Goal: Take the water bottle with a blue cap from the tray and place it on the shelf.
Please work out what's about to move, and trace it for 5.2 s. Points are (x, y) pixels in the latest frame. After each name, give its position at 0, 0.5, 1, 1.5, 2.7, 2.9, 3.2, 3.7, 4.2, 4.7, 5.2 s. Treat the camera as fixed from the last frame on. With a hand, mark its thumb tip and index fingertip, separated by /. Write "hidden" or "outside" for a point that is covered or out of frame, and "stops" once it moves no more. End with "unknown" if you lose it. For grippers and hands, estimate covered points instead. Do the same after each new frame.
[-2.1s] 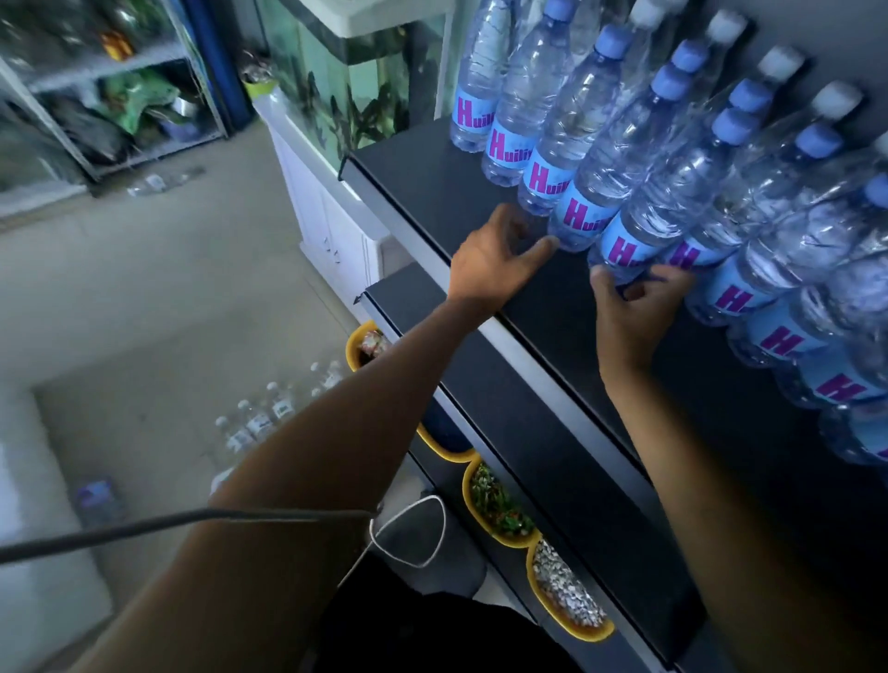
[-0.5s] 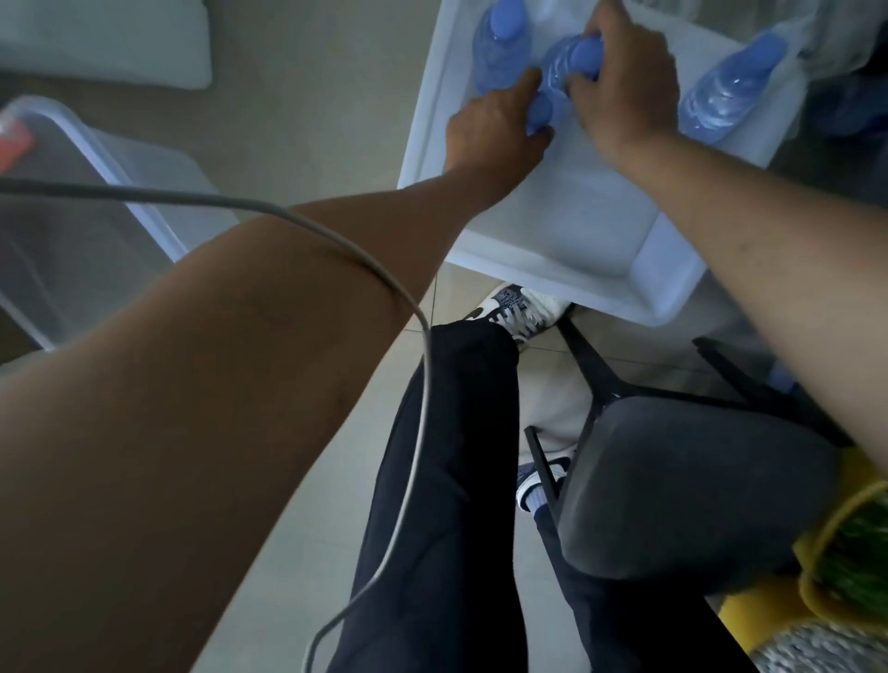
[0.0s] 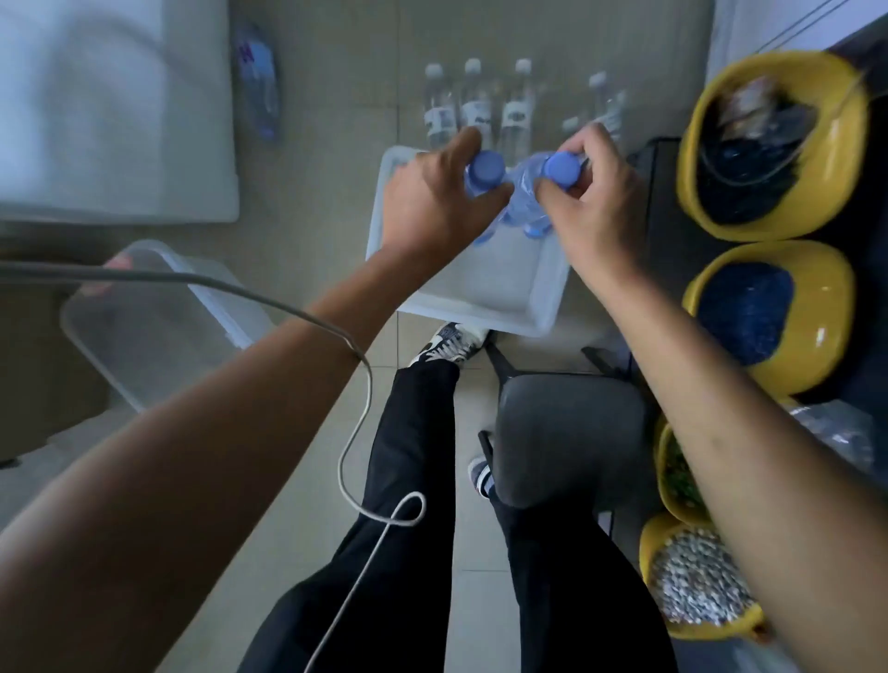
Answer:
blue-capped water bottle: (545, 206) (545, 206) (545, 206) (545, 206) (545, 206) (545, 206) (545, 206) (545, 206) (545, 206) (545, 206) (511, 201)

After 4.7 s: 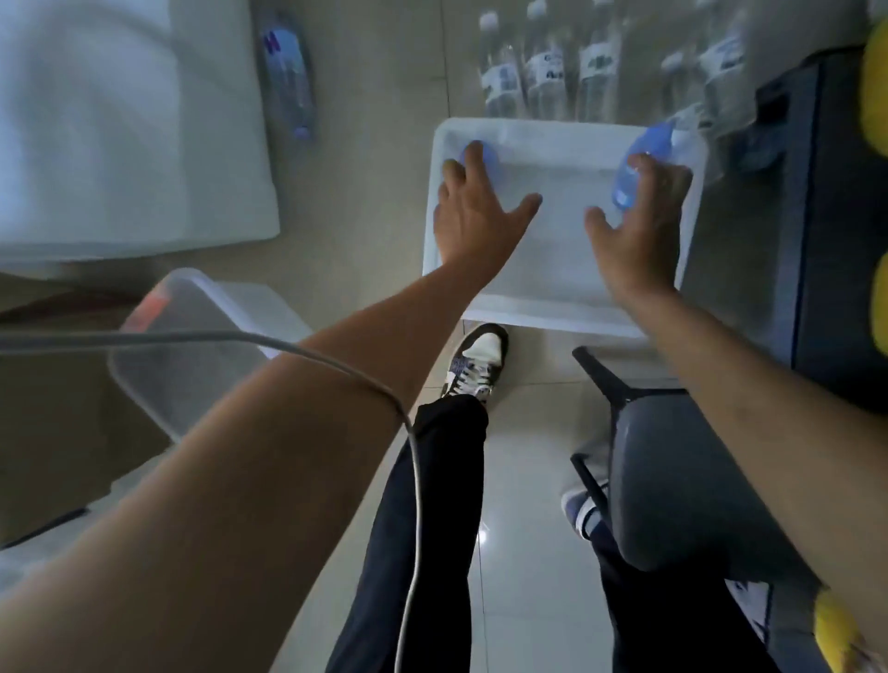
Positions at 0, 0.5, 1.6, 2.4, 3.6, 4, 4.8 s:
blue-capped water bottle: (641, 164) (603, 171) hidden hidden hidden hidden hidden
left hand: (535, 197)/(476, 152) (491, 165)/(474, 135) unknown
right hand: (595, 209)/(629, 165) (606, 184)/(604, 168) unknown

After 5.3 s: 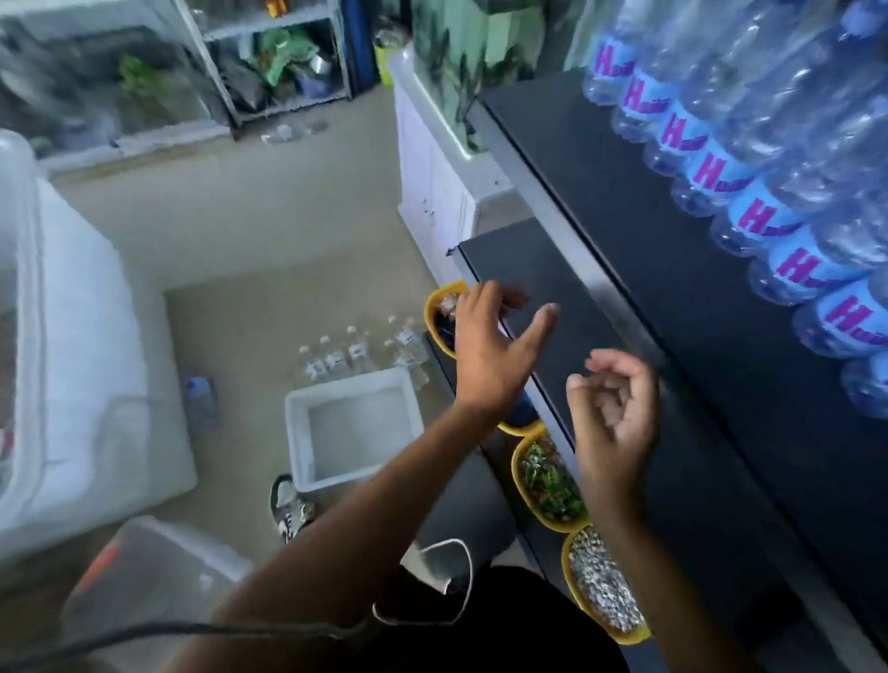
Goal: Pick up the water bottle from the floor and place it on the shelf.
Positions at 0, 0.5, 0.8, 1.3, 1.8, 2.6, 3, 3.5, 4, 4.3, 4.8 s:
blue-capped water bottle: (201, 401) (201, 401) (201, 401) (201, 401) (208, 388) (276, 360) (250, 355) (253, 293) (416, 259) (845, 314) outside
white-capped clear water bottle: (314, 366) (314, 366) (314, 366) (314, 366) (314, 366) (314, 365) (300, 332) (325, 287) (555, 285) outside outside
left hand: (531, 305)/(512, 310) (193, 333)/(181, 341) (199, 381)/(182, 390) (222, 405)/(199, 416) (228, 403)/(231, 406) (279, 379)/(278, 379) (249, 368)/(250, 371) (246, 281)/(253, 288) (446, 214)/(450, 214) (886, 238)/outside outside
right hand: (562, 377)/(578, 354) (236, 347)/(244, 330) (225, 382)/(232, 368) (231, 406)/(234, 394) (240, 398)/(243, 390) (311, 373)/(323, 360) (292, 346)/(308, 332) (308, 303)/(330, 280) (527, 335)/(587, 277) outside outside

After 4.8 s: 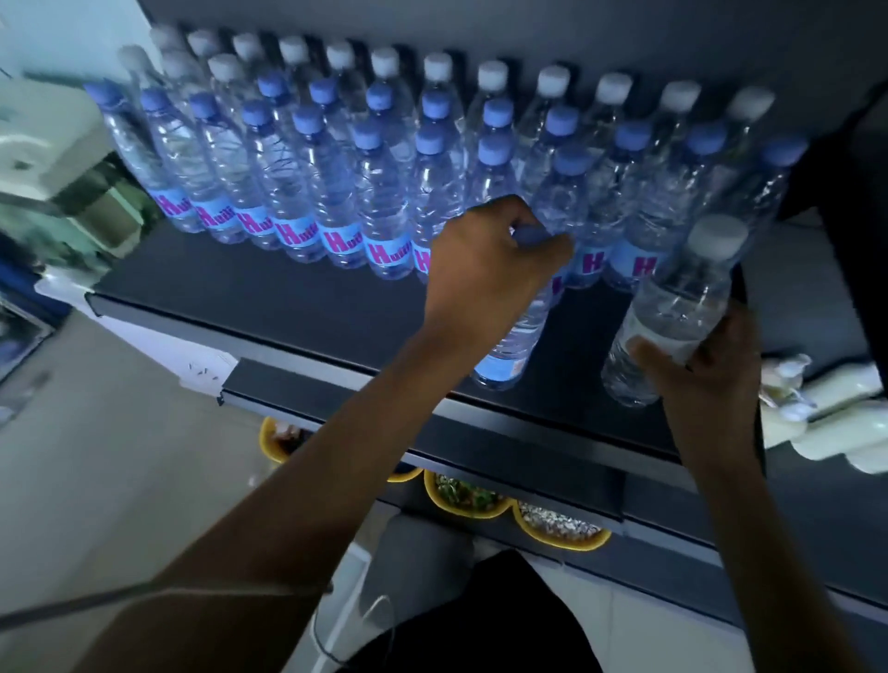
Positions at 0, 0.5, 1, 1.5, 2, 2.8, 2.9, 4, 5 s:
blue-capped water bottle: (513, 319) (536, 307) (620, 295) (627, 250) (629, 245) hidden hidden hidden hidden
white-capped clear water bottle: (673, 314) (693, 314) (688, 297) (679, 256) (680, 257) hidden hidden hidden hidden
white-capped clear water bottle: (221, 566) (221, 566) (221, 566) (221, 566) (221, 566) (221, 566) (221, 566) (215, 563) outside
white-capped clear water bottle: (241, 540) (241, 540) (241, 540) (241, 540) (241, 540) (241, 540) (241, 540) (231, 541) (51, 443)
left hand: (555, 238)/(539, 251) (537, 297)/(505, 257) (596, 347)/(568, 310) (600, 314)/(568, 318) (601, 317)/(567, 318) (207, 498)/(190, 510) (189, 530)/(172, 543) (239, 560)/(230, 567) (75, 481)/(38, 475)
right hand: (634, 343)/(687, 302) (655, 353)/(710, 304) (649, 342)/(685, 310) (624, 317)/(688, 274) (638, 324)/(676, 298) (271, 503)/(269, 480) (256, 521)/(253, 500) (238, 560)/(241, 534) (71, 479)/(88, 431)

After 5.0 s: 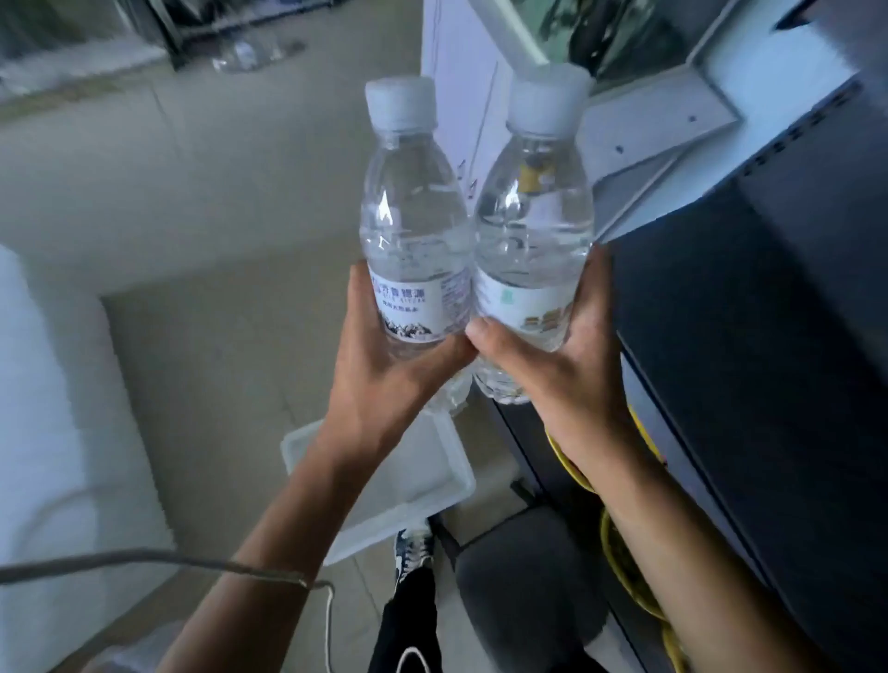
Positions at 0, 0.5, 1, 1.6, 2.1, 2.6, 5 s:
white-capped clear water bottle: (531, 236) hidden hidden outside outside hidden hidden

